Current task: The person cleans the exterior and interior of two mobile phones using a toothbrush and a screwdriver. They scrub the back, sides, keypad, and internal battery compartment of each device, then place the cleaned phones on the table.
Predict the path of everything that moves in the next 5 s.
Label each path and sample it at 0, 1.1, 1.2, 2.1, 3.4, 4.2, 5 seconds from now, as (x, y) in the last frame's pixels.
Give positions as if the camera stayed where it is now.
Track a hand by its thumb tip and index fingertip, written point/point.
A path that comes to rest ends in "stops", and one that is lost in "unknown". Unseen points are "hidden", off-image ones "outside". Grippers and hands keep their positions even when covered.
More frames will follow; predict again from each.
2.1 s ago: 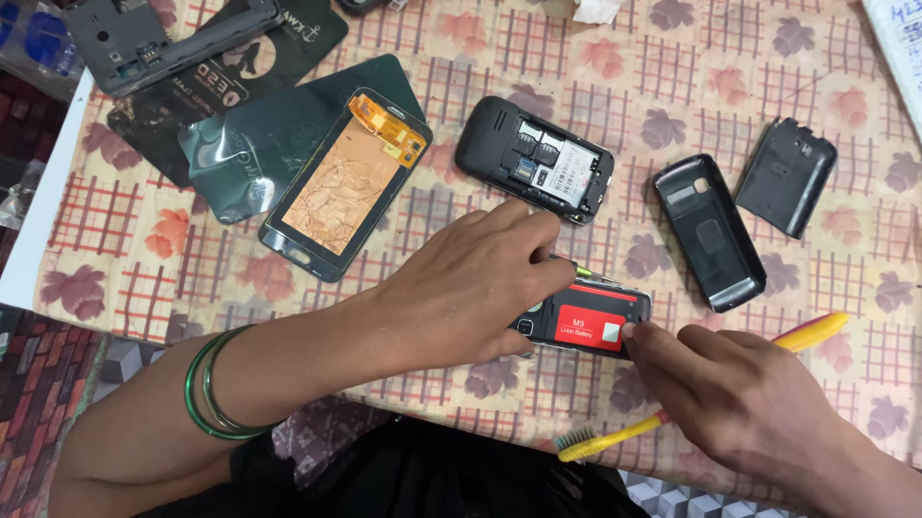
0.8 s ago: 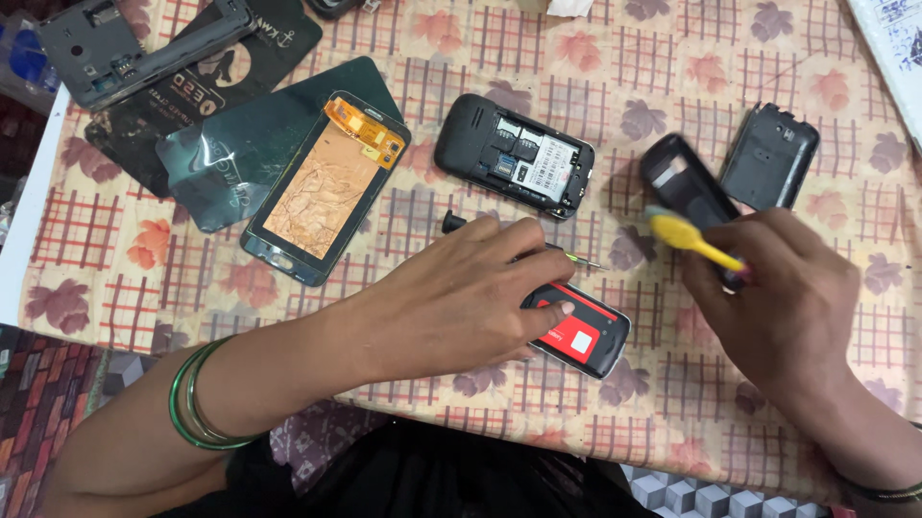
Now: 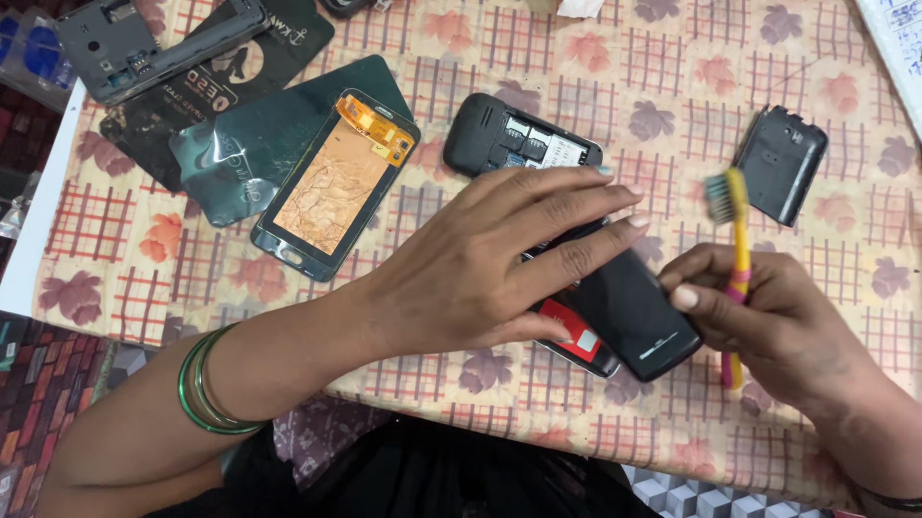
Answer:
yellow and pink toothbrush: (739, 281) (699, 285) (685, 291) (656, 283) (648, 307) (660, 290) (703, 251)
glossy black phone back cover: (624, 299) (602, 257) (607, 275) (579, 253) (606, 256) (584, 263) (588, 259)
left hand: (560, 352)/(622, 242) (547, 213)/(597, 236) (560, 233)/(607, 261) (535, 196)/(585, 227) (557, 235)/(603, 237) (556, 227)/(577, 280) (544, 222)/(576, 269)
right hand: (686, 298)/(663, 299) (685, 275)/(708, 273) (666, 303)/(691, 287) (685, 284)/(691, 271) (655, 328)/(652, 308) (678, 297)/(703, 293) (676, 251)/(709, 253)

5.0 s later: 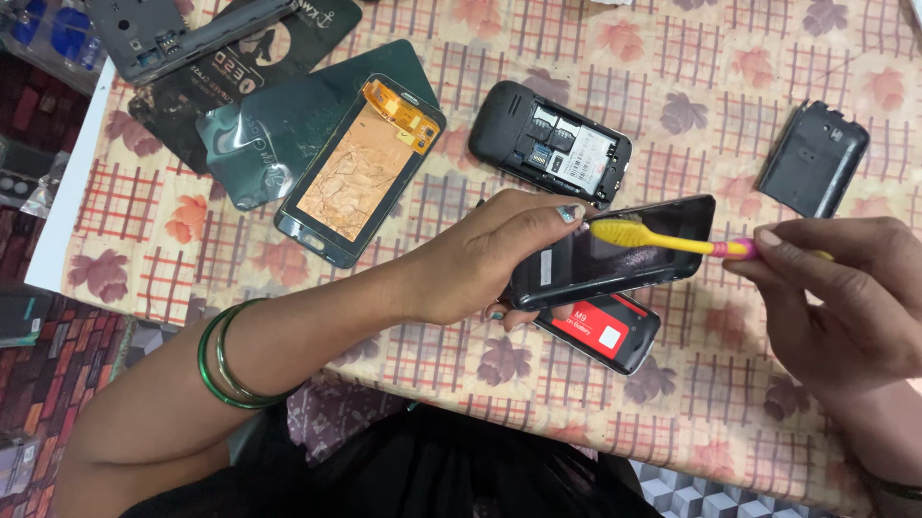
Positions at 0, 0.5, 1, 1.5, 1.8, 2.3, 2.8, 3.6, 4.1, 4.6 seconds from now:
yellow and pink toothbrush: (735, 249) (697, 269) (744, 230) (743, 236) (730, 250) (784, 207) (685, 274) (779, 211) (779, 202) (703, 261)
glossy black phone back cover: (611, 253) (603, 261) (591, 199) (601, 208) (595, 214) (592, 210) (605, 239) (606, 231) (592, 210) (598, 221)
left hand: (568, 213)/(598, 263) (575, 211)/(584, 273) (536, 164)/(589, 203) (543, 183)/(588, 200) (546, 179)/(572, 224) (538, 171)/(592, 194) (559, 190)/(594, 245) (550, 185)/(600, 238) (542, 171)/(565, 239) (547, 178)/(599, 229)
right hand: (704, 248)/(741, 250) (713, 272)/(746, 282) (750, 236)/(772, 231) (756, 237)/(776, 227) (749, 259)/(768, 249) (776, 217)/(795, 210) (702, 271)/(722, 253) (805, 229)/(804, 197) (783, 210)/(787, 190) (729, 270)/(732, 255)

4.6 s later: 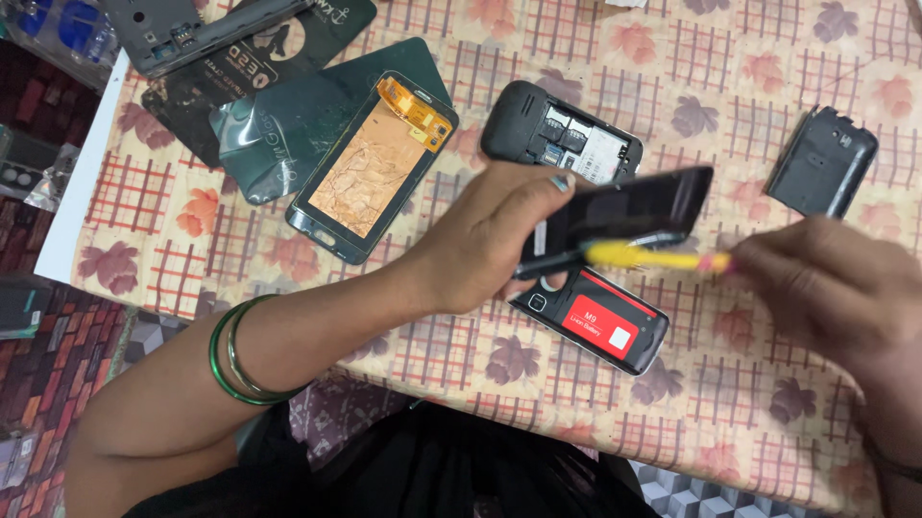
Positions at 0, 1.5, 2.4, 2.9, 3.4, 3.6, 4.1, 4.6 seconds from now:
yellow and pink toothbrush: (715, 262) (729, 257) (752, 237) (786, 224) (726, 251) (688, 290) (707, 273) (719, 259)
glossy black phone back cover: (612, 220) (647, 227) (633, 202) (668, 212) (642, 256) (640, 264) (636, 275) (635, 276)
left hand: (562, 175)/(612, 228) (592, 208)/(642, 220) (570, 184)/(617, 190) (620, 266)/(634, 157) (588, 312)/(636, 197) (600, 320)/(638, 189) (584, 326)/(635, 197) (586, 318)/(631, 205)
right hand: (740, 271)/(744, 257) (739, 256)/(744, 243) (781, 249)/(781, 231) (797, 247)/(793, 225) (763, 254)/(754, 234) (706, 310)/(707, 284) (711, 297)/(724, 255) (740, 265)/(729, 238)

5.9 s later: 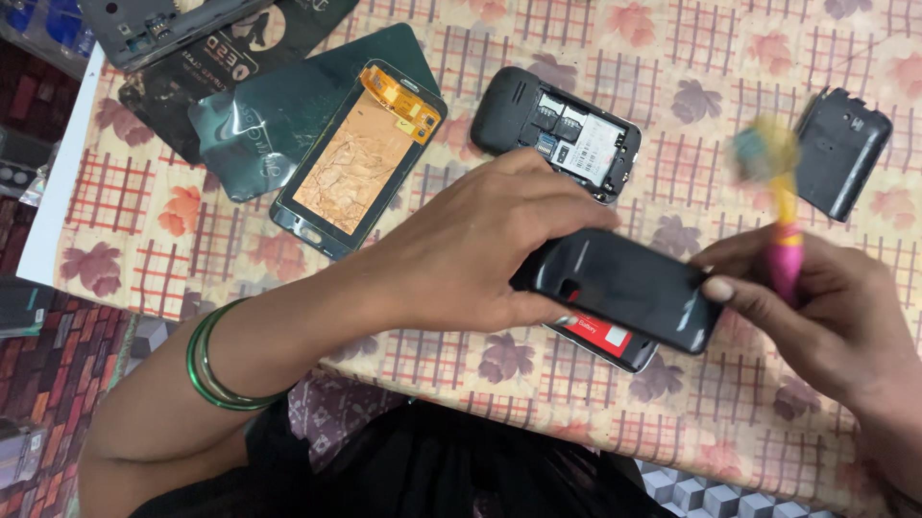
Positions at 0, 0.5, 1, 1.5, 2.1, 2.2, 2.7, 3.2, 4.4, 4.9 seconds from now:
yellow and pink toothbrush: (784, 245) (687, 280) (663, 351) (682, 312) (678, 324) (677, 327) (681, 333) (686, 326) (741, 313) (743, 273)
glossy black phone back cover: (624, 289) (587, 307) (586, 301) (597, 302) (598, 302) (596, 304) (601, 309) (602, 307) hidden hidden
black keypad phone with red battery: (588, 327) (598, 311) (595, 311) (598, 312) (597, 312) (595, 314) (601, 319) (602, 317) (627, 297) (610, 290)
left hand: (559, 326)/(609, 224) (524, 325)/(563, 259) (500, 313)/(545, 236) (506, 315)/(554, 262) (510, 335)/(542, 269) (512, 334)/(547, 270) (519, 335)/(548, 279) (517, 326)/(551, 273) (556, 314)/(562, 261) (527, 346)/(547, 260)
right hand: (721, 290)/(708, 268) (660, 333)/(652, 290) (634, 395)/(628, 306) (664, 362)/(640, 279) (668, 361)/(644, 290) (665, 359)/(636, 290) (675, 359)/(637, 294) (673, 348)/(647, 293) (717, 342)/(694, 301) (745, 284)/(713, 250)

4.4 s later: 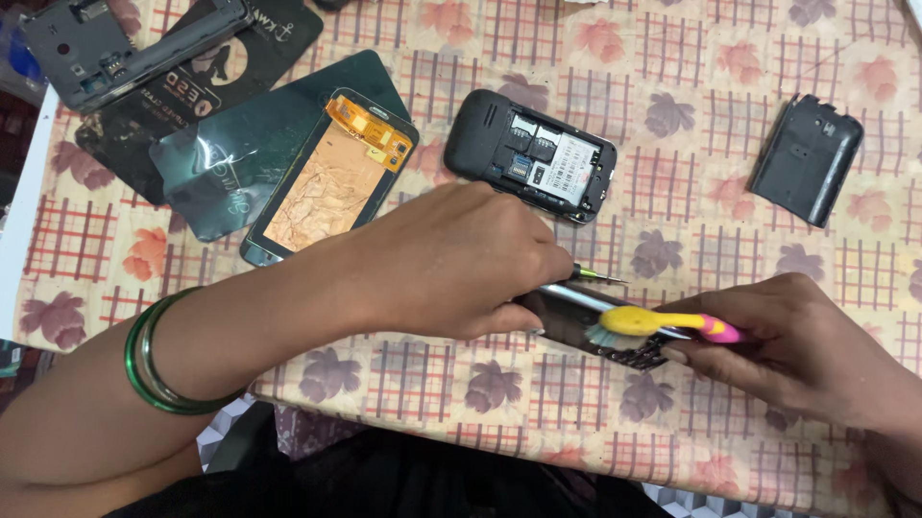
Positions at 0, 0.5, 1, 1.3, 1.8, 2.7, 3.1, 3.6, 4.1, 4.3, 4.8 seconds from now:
yellow and pink toothbrush: (713, 327) (712, 287) (749, 306) (739, 310) (739, 303) (718, 334) (735, 306) (731, 317) (720, 330) (749, 302) (733, 325)
black keypad phone with red battery: (591, 319) (573, 315) (559, 320) (561, 326) (555, 338) stops
left hand: (528, 338)/(531, 285) (502, 372)/(517, 285) (488, 344)/(559, 278) (493, 348)/(529, 280) (485, 347)/(555, 297) (490, 339)/(545, 297) (497, 330)/(544, 295) (490, 325)/(549, 292) (491, 323)/(547, 295) (489, 325)/(542, 296) (503, 324)/(532, 298)
right hand: (692, 356)/(668, 317) (714, 298)/(681, 266) (749, 325)/(706, 302) (742, 330)/(723, 314) (734, 315)/(712, 299) (721, 350)/(725, 342) (724, 319)/(725, 299) (739, 334)/(744, 328) (725, 343)/(735, 336) (740, 324)/(732, 309) (736, 338)/(731, 322)

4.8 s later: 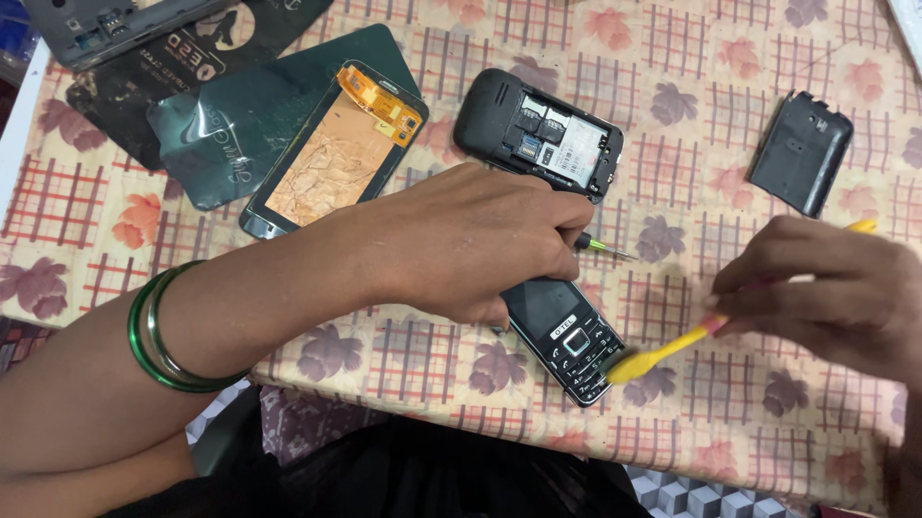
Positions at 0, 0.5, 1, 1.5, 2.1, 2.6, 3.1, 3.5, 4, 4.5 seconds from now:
yellow and pink toothbrush: (725, 317) (719, 315) (734, 296) (708, 333) (713, 322) (720, 309) (739, 272) (756, 243) (743, 302) (715, 315)
black keypad phone with red battery: (559, 328) (559, 327) (562, 324) (562, 324) (563, 323) (562, 320) (560, 320) (551, 321) (551, 323) (559, 306)
black and green screwdriver: (581, 240) (581, 240) (581, 240) (581, 240) (581, 240) (581, 240) (581, 240) (581, 240) (561, 263) (552, 239)
left hand: (505, 312)/(535, 285) (494, 315)/(550, 283) (495, 321)/(547, 284) (496, 313)/(547, 281) (496, 319)/(541, 280) (491, 334)/(552, 275) (495, 348)/(552, 264) (491, 373)/(541, 269) (504, 381)/(493, 294) (538, 370)/(488, 301)
right hand: (728, 329)/(723, 314) (728, 319)/(732, 314) (734, 315)/(722, 298) (721, 341)/(718, 324) (718, 332)/(725, 327) (719, 326)/(719, 319) (757, 288)/(738, 267) (755, 258)/(735, 238) (740, 313)/(709, 274) (708, 323)/(696, 284)

